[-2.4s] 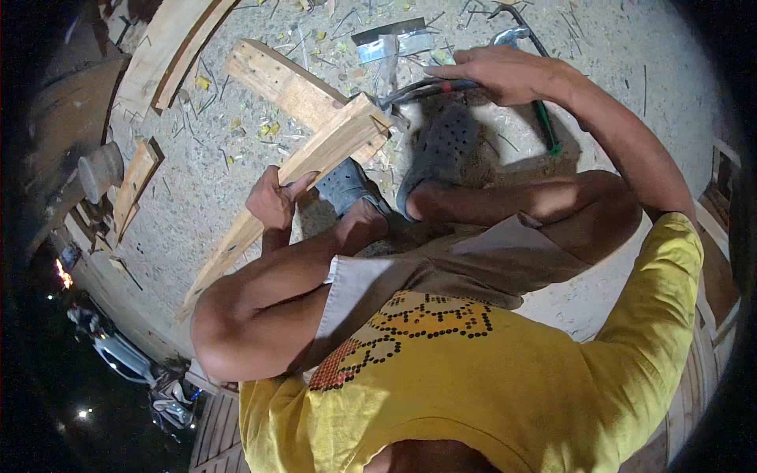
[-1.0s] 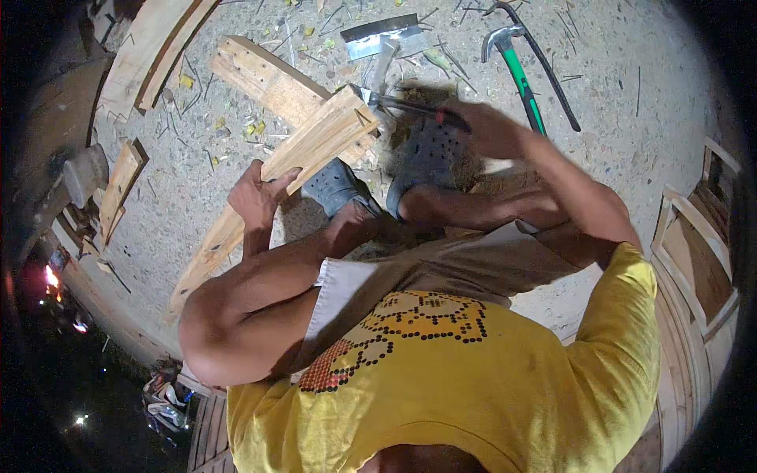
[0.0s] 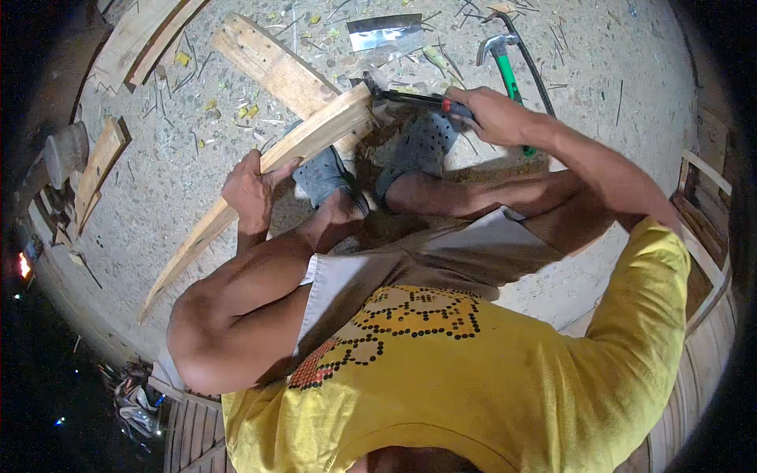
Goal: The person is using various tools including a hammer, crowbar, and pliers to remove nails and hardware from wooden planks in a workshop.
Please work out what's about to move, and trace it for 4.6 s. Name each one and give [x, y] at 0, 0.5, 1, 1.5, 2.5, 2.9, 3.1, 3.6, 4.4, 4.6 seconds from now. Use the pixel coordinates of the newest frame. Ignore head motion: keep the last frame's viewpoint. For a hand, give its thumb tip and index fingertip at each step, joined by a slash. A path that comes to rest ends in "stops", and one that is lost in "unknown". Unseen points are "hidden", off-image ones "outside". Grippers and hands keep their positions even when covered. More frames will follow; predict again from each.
long wooden plank with dark knots: [231, 206] [236, 204] [231, 209] [231, 195] [222, 172] [218, 169] stops
black and red pincer pliers: [426, 102] [428, 101] [415, 106] [411, 109] [441, 59] [430, 98] [426, 90] [393, 67] [404, 71] [411, 59]
left hand: [296, 162]/[262, 175] [301, 154]/[265, 165] [297, 158]/[260, 166] [300, 144]/[266, 152] [286, 118]/[258, 118] [296, 138]/[264, 95] [277, 137]/[264, 95] [264, 141]/[263, 93] [265, 143]/[262, 95] [270, 145]/[263, 96]
right hand: [464, 122]/[448, 105] [456, 115]/[444, 102] [435, 131]/[429, 111] [426, 139]/[428, 120] [460, 88]/[442, 68] [477, 121]/[436, 92] [475, 97]/[431, 72] [413, 92]/[394, 54] [449, 94]/[409, 63] [466, 58]/[411, 43]

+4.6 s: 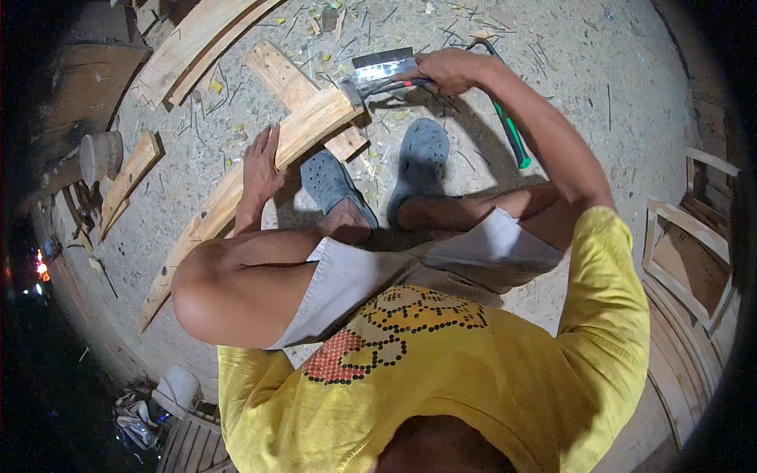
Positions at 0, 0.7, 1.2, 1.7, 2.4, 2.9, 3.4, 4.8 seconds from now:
black and red pincer pliers: [395, 85] [383, 63] [375, 69] [394, 80] [379, 66] [378, 116] [388, 83] [391, 87]
right hand: [440, 78]/[393, 72] [422, 55]/[405, 67] [403, 50]/[387, 55] [437, 62]/[392, 72] [422, 52]/[382, 64] [395, 144]/[385, 105] [430, 89]/[383, 76] [419, 101]/[391, 81]

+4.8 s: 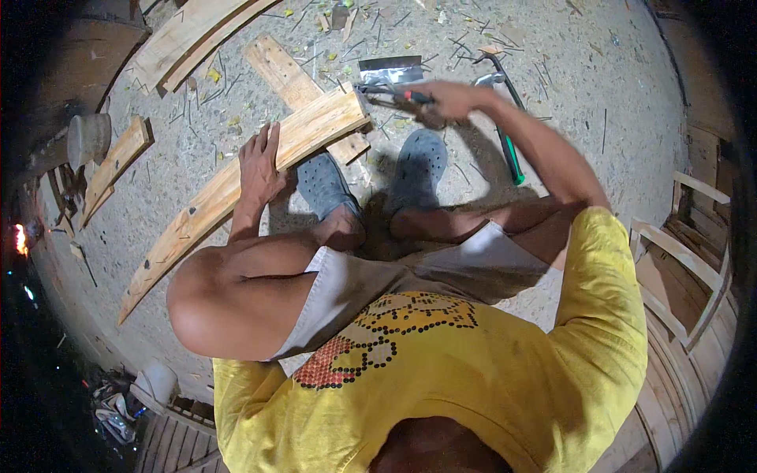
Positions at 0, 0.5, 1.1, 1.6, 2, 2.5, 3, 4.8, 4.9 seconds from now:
long wooden plank with dark knots: [229, 183] [224, 184] [224, 182] [234, 179] [239, 160] [230, 161] [239, 148] [235, 162] [236, 162]
black and red pincer pliers: [396, 95] [412, 127] [399, 113] [398, 104] [379, 110] [374, 106] [396, 70] [385, 67] [386, 66]
left hand: [280, 168]/[276, 122] [274, 169]/[274, 125] [275, 168]/[273, 122] [280, 164]/[275, 123] [264, 160]/[276, 127] [255, 153]/[273, 132] [263, 149]/[271, 131] [260, 140]/[264, 129] [259, 140]/[263, 130]
right hand: [424, 112]/[397, 89] [393, 160]/[401, 147] [422, 108]/[402, 98] [435, 105]/[414, 92] [385, 145]/[373, 130] [384, 145]/[380, 127] [445, 63]/[396, 51] [433, 77]/[388, 52] [437, 72]/[391, 49]

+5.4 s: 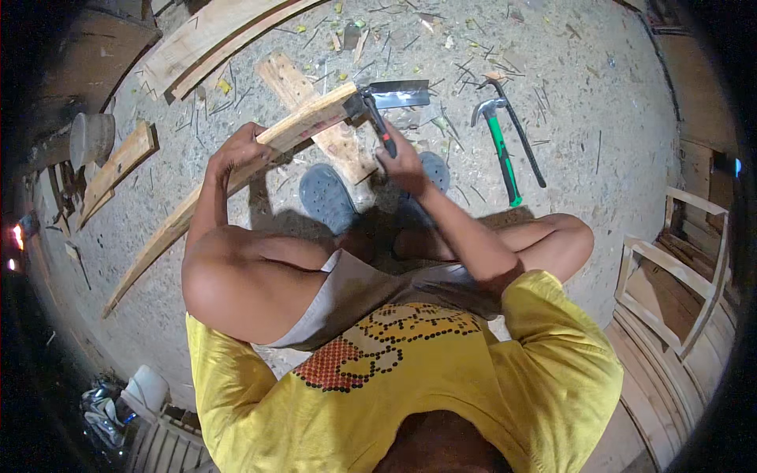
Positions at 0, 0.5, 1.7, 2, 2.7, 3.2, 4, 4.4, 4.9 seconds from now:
long wooden plank with dark knots: [239, 174] [252, 162] [260, 188] [226, 199] [226, 199] [226, 199] [264, 172] [240, 182] [236, 183]
black and red pincer pliers: [378, 123] [486, 84] [488, 139] stops
green-handled claw hammer: [500, 149] [500, 149] [500, 149] [500, 149] [500, 149] [500, 149] [494, 139] [528, 131] [549, 99]
shiny rectangular metal plate: [400, 95] [400, 95] [406, 96] [372, 50] [264, 362] hidden hidden hidden hidden
small grey metal bracket: [356, 108] [453, 69] hidden hidden hidden hidden hidden hidden hidden
left hand: [270, 154]/[267, 140] [280, 148]/[281, 136] [306, 179]/[303, 142] [316, 174]/[291, 136] [280, 357]/[266, 370] [246, 303]/[247, 295] [280, 195]/[253, 149] [293, 185]/[270, 142] [293, 182]/[268, 142]
right hand: [378, 149]/[384, 118] [498, 120]/[493, 91] [437, 95]/[430, 80] [403, 53]/[406, 40] [290, 123]/[279, 103] [444, 97]/[441, 77] [498, 160]/[510, 146] [543, 155]/[546, 149] [515, 143]/[516, 121]

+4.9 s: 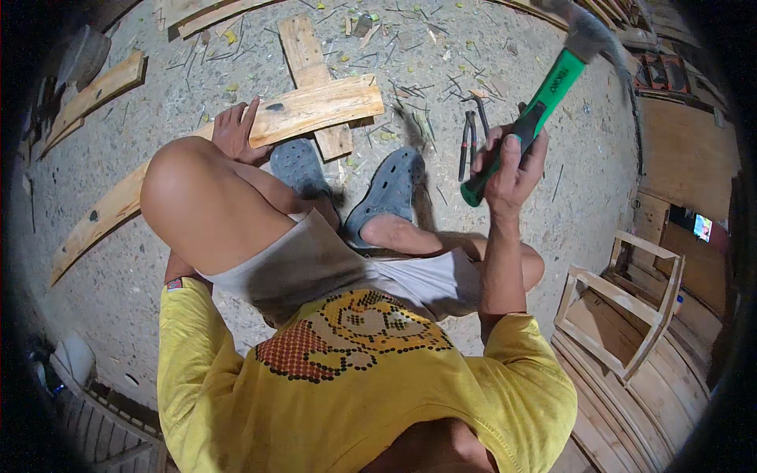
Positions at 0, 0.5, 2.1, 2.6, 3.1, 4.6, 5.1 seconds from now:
long wooden plank with dark knots: [208, 136] [205, 139] hidden [235, 129] [214, 111] [251, 81] [258, 76]
green-handled claw hammer: [542, 104] [444, 149] [429, 119] [447, 131] [438, 158] stops
black crowbar: [486, 128] [486, 128] [486, 128] [486, 128] [492, 142] [429, 100] [434, 91]
right hand: [506, 133]/[508, 118] [434, 160]/[440, 151] [418, 139]/[428, 133] [445, 161]/[457, 154] [479, 173]/[488, 170] [409, 161]/[411, 155] [375, 147]/[378, 148]

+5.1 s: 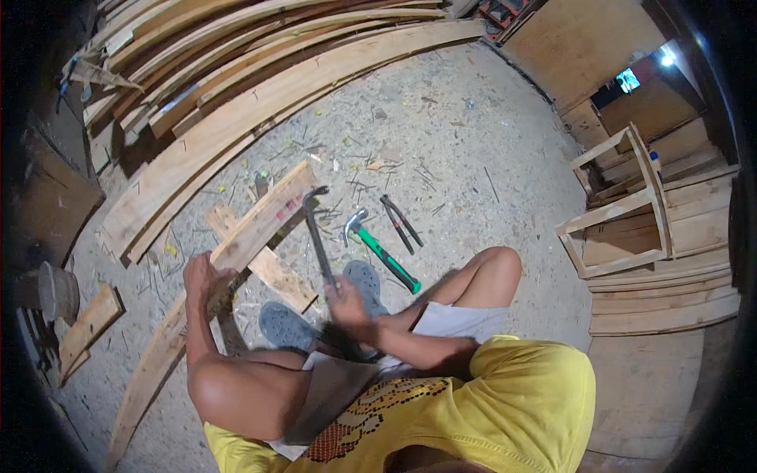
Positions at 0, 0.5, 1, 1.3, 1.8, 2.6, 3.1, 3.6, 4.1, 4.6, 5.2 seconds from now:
long wooden plank with dark knots: [208, 278] [199, 295] [214, 297] [212, 337] [213, 330] [231, 304] [231, 281] [243, 267] [241, 265] [243, 269] [234, 281]
green-handled claw hammer: [381, 253] [381, 253] [381, 253] [381, 253] [381, 253] [373, 247] [389, 254] [380, 213] [345, 219] [330, 207] [296, 237]
black crowbar: [318, 242] [269, 244] [361, 238] [428, 206] [433, 224] stops
left hand: [232, 274]/[214, 259] [228, 280]/[207, 265] [238, 287]/[219, 277] [259, 328]/[233, 295] [179, 408]/[160, 391] [181, 387]/[161, 370] [254, 289]/[222, 257] [235, 351]/[198, 314] [234, 346]/[198, 314] [232, 341]/[200, 315] [231, 350]/[198, 318]
right hand: [324, 285]/[328, 282] [242, 281]/[255, 283] [351, 266]/[355, 279] [417, 219]/[417, 226] [432, 240]/[434, 245] [393, 267]/[394, 253] [393, 262]/[394, 263] [382, 221]/[387, 195] [352, 229]/[353, 204] [350, 217]/[343, 187] [325, 264]/[318, 224]

